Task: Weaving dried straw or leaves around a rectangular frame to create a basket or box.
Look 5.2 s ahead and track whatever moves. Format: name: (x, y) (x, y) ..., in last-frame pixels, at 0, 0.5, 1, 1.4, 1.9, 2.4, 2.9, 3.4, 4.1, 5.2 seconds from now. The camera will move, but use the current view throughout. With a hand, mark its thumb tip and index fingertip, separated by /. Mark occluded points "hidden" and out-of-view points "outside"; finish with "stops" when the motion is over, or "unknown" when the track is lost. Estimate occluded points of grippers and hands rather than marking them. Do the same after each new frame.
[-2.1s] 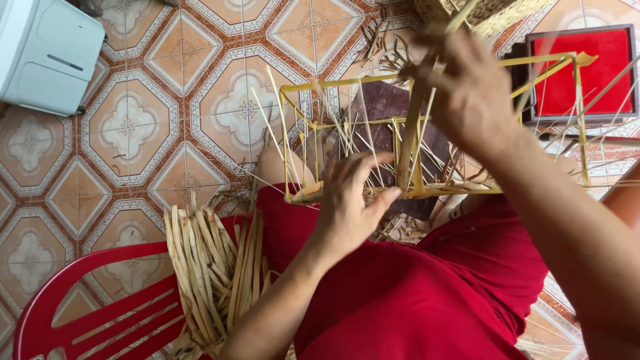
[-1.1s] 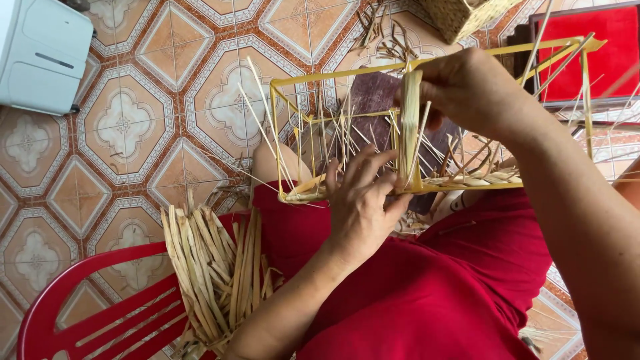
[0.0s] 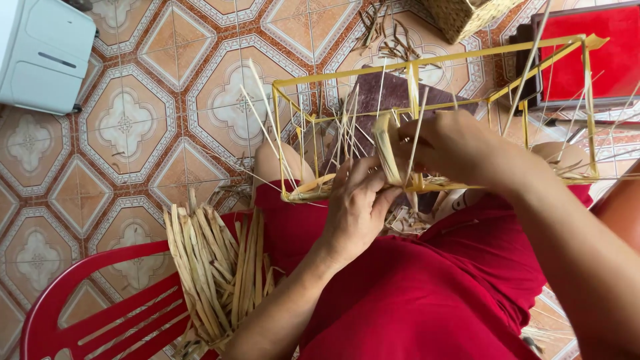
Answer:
flat dried straw strip: (386, 145) (403, 149) (440, 264) (506, 257) (449, 88) (437, 92) (416, 136) (404, 152) (397, 161) (518, 253)
left hand: (400, 192)/(398, 178) (397, 183)/(388, 179) (399, 183)/(389, 180) (402, 192)/(406, 180) (388, 195)/(374, 166) (410, 198)/(397, 185) (407, 194)/(397, 181) (405, 194)/(392, 181) (405, 188)/(393, 186) (402, 185)/(394, 188)
right hand: (409, 148)/(407, 142) (418, 217)/(416, 205) (428, 238)/(418, 220) (587, 316)/(550, 296) outside (444, 25)/(455, 0) (412, 92)/(410, 105) (400, 122)/(393, 129) (419, 212)/(418, 196) (523, 261)/(506, 249)

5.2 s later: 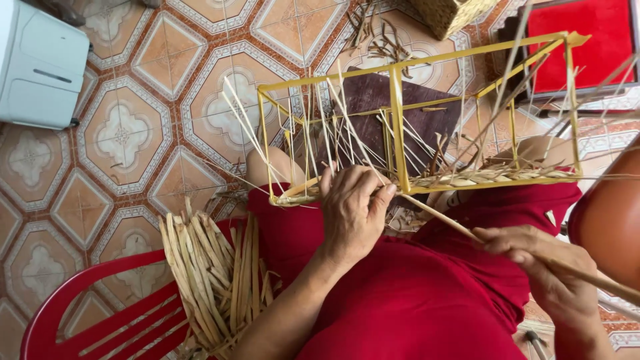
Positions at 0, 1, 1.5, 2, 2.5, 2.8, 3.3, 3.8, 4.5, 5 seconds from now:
flat dried straw strip: (510, 250) (448, 59) (442, 117) (427, 131) (435, 135) (446, 143) (464, 270) (429, 208) (521, 84) (522, 251)
left hand: (394, 185)/(387, 188) (418, 163)/(411, 153) (420, 192)/(406, 185) (412, 198)/(403, 171) (414, 189)/(404, 179) (416, 184)/(407, 180) (416, 184)/(409, 178) (407, 189)/(415, 180) (424, 207)/(413, 192) (418, 180)/(407, 179)
right hand: (515, 257)/(498, 246) (427, 127)/(410, 106) (438, 99)/(432, 106) (428, 111)/(431, 124) (442, 147)/(437, 147) (442, 208)/(437, 192) (541, 341)/(534, 338) (443, 235)/(440, 223) (452, 157)/(445, 148) (475, 185)/(441, 175)

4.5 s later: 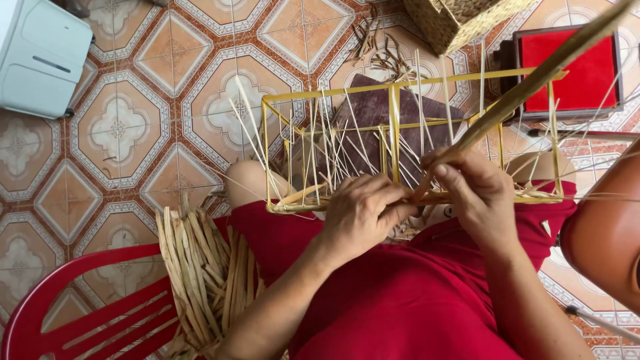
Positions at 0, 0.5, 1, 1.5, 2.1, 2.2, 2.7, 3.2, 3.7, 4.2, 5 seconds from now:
flat dried straw strip: (510, 103) (505, 262) (452, 97) (439, 138) (463, 120) (440, 174) (424, 146) (409, 162) (425, 162) (451, 278) (422, 275)
left hand: (414, 216)/(404, 200) (409, 189)/(399, 187) (411, 184)/(403, 187) (421, 206)/(414, 197) (417, 204)/(405, 193) (414, 207)/(406, 192) (418, 205)/(401, 190) (401, 210)/(395, 202) (405, 198)/(399, 198) (407, 197)/(401, 193) (411, 192)/(406, 193)
right hand: (443, 169)/(436, 160) (463, 196)/(432, 185) (436, 144)/(420, 124) (443, 120)/(439, 101) (449, 118)/(454, 105) (442, 141)/(443, 130) (435, 127)/(431, 125) (422, 153)/(419, 154) (434, 218)/(425, 206) (489, 274)/(484, 268) (425, 282)/(426, 296)

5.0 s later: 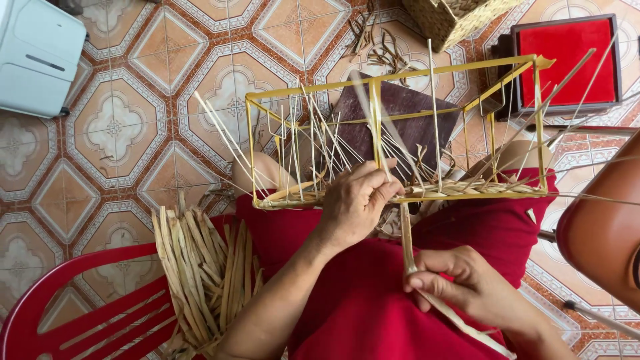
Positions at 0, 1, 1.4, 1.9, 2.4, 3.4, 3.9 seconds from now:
flat dried straw strip: (412, 272) (424, 99) (417, 148) (415, 156) (404, 169) (441, 268) (482, 240)
left hand: (399, 189)/(395, 189) (407, 201)/(389, 170) (414, 205)/(407, 173) (413, 201)/(398, 187) (409, 199)/(394, 181) (414, 191)/(401, 190) (394, 207)/(392, 191)
right hand: (414, 279)/(416, 292) (411, 115)/(398, 99) (423, 137)/(414, 123) (426, 134)/(419, 123) (417, 152)/(412, 145) (437, 238)/(428, 239) (494, 238)/(482, 257)

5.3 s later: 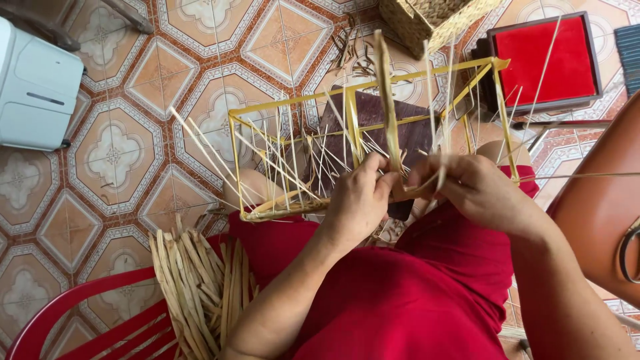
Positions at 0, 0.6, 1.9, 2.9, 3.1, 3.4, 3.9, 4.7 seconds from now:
flat dried straw strip: (388, 110) (384, 117) (405, 167) (431, 242) (426, 211) (434, 233) (408, 141) (405, 160)
left hand: (395, 173)/(389, 173) (396, 177)/(390, 170) (401, 201)/(391, 182) (396, 187)/(388, 169) (403, 195)/(408, 175) (393, 184)/(397, 186) (410, 188)/(402, 188) (419, 201)/(400, 178)
right hand: (433, 184)/(415, 184) (396, 138)/(381, 119) (414, 165)/(415, 163) (475, 234)/(465, 226) (437, 228)/(433, 231) (452, 259)/(457, 276) (457, 171)/(433, 171) (409, 140)/(406, 125)

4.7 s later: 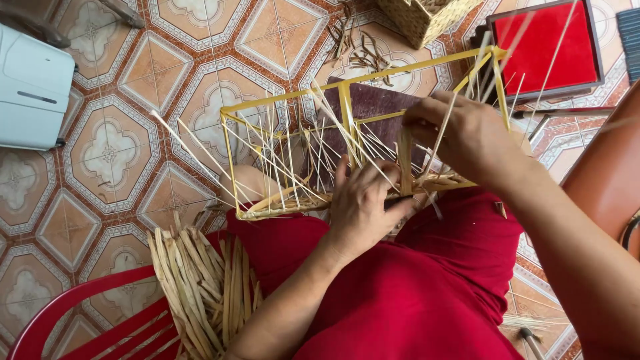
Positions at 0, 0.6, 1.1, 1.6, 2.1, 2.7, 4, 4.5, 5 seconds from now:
flat dried straw strip: (406, 158) (413, 160) (414, 186) (474, 227) (407, 175) (414, 123) (425, 179) (424, 176) (454, 229)
left hand: (422, 200)/(402, 177) (422, 200)/(395, 172) (413, 193)/(398, 186) (408, 189)/(394, 185) (416, 199)/(409, 193) (417, 177)/(408, 188) (426, 203)/(412, 186) (420, 189)/(406, 190) (426, 190)/(405, 192)
right hand: (410, 137)/(407, 122) (419, 140)/(415, 129) (445, 178)/(442, 164) (532, 258)/(537, 286) (469, 203)/(448, 199) (437, 157)/(412, 140) (436, 185)/(430, 171) (433, 210)/(425, 207) (489, 254)/(475, 249)

